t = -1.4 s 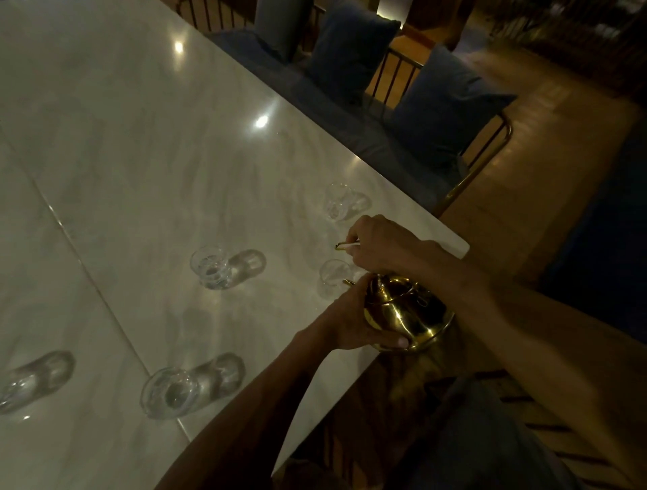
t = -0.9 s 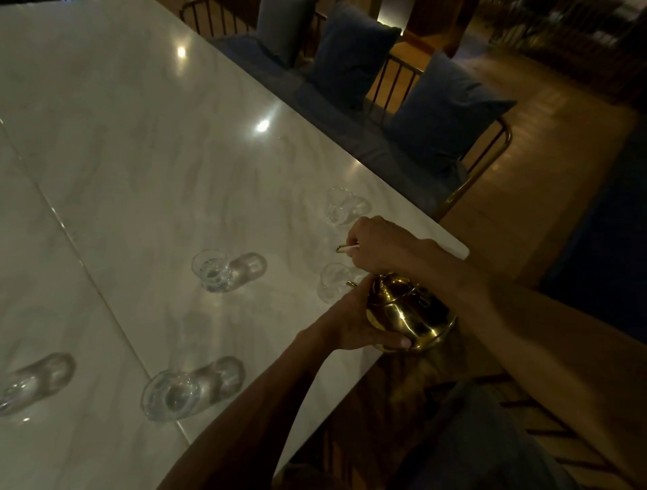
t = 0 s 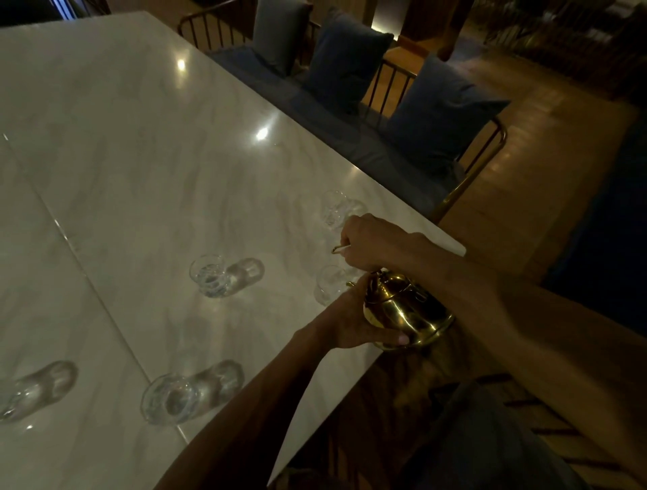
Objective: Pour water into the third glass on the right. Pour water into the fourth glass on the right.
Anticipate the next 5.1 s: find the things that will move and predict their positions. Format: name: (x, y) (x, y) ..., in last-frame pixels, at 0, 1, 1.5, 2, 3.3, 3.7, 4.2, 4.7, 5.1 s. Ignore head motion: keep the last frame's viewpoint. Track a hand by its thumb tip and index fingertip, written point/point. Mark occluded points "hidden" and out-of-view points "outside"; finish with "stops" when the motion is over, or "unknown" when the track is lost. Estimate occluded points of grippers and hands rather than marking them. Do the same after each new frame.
gold metal kettle: (406, 308) (404, 305) (404, 315) (413, 324) (399, 194) (389, 191) stops
left hand: (393, 337)/(388, 274) (394, 334)/(383, 268) (399, 350)/(386, 273) (408, 361)/(400, 268) (397, 213)/(375, 176) (390, 208)/(365, 175) (389, 202)/(365, 173) (388, 205)/(365, 172) (393, 200)/(364, 172)
right hand: (342, 253)/(347, 250) (337, 249)/(341, 244) (347, 247)/(351, 242) (386, 235)/(385, 221) (348, 157)/(347, 154) (336, 161)/(335, 156) stops

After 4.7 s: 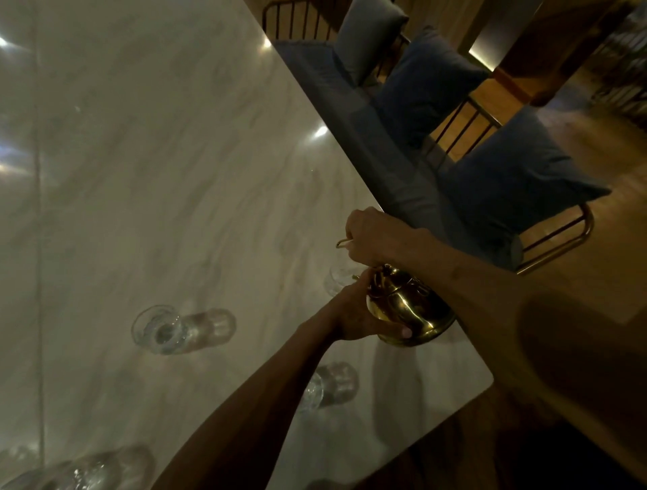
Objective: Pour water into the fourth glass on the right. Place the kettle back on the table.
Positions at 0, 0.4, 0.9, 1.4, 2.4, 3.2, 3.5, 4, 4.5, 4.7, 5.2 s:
gold metal kettle: (408, 305) (411, 304) (412, 304) (412, 302) (412, 302) (416, 334) (368, 414) outside outside outside outside
left hand: (402, 328)/(388, 266) (410, 326)/(387, 264) (410, 326)/(384, 263) (411, 324)/(385, 260) (409, 325)/(385, 262) (404, 366)/(404, 275) (354, 447)/(360, 317) outside outside outside outside
right hand: (347, 246)/(349, 233) (346, 247)/(350, 234) (344, 245)/(348, 234) (344, 244)/(348, 235) (344, 241)/(348, 233) (388, 250)/(395, 249) (337, 313)/(347, 332) outside unknown

